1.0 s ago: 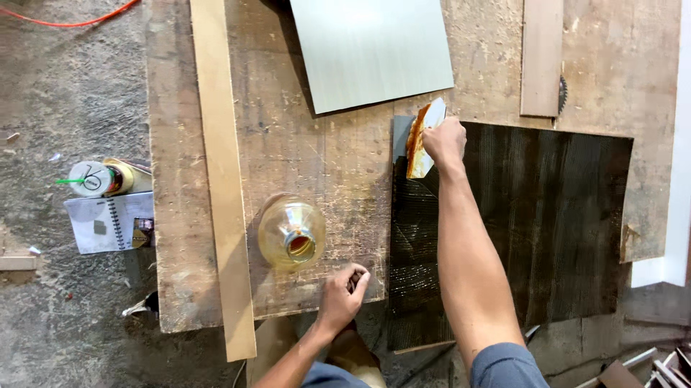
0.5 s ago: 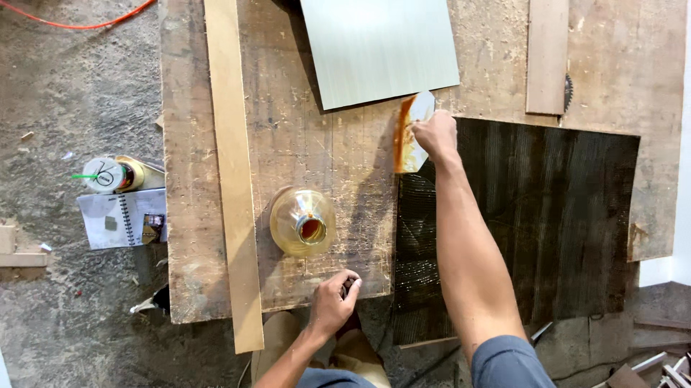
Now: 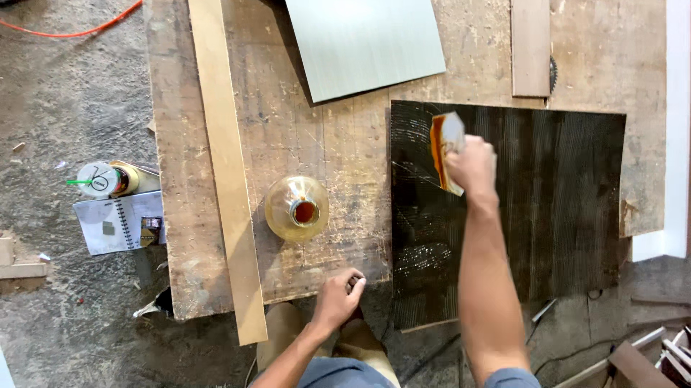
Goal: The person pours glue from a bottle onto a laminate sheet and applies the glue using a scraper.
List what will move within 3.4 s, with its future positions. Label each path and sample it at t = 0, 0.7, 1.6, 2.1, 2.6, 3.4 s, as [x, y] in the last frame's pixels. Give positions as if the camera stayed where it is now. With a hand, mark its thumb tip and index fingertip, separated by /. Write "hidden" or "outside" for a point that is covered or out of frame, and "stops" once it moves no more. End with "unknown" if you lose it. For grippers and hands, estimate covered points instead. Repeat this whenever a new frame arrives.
white glue-stained scraper: [447, 151] [430, 166] [426, 185] [442, 221] [426, 210] [396, 174]
left hand: [364, 282]/[365, 285] [391, 314]/[389, 310] [389, 318]/[391, 316] [391, 316]/[392, 311] [391, 315]/[392, 316] [390, 307]/[390, 295]
right hand: [452, 155]/[450, 160] [437, 166]/[437, 168] [424, 184]/[427, 187] [446, 226]/[445, 224] [430, 212]/[433, 210] [393, 175]/[400, 173]

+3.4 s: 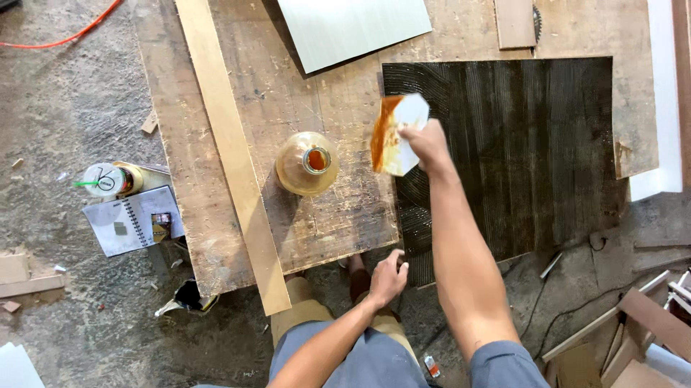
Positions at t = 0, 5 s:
dark laminate sheet: [503, 164] outside
left hand: [406, 265]/[404, 255] outside

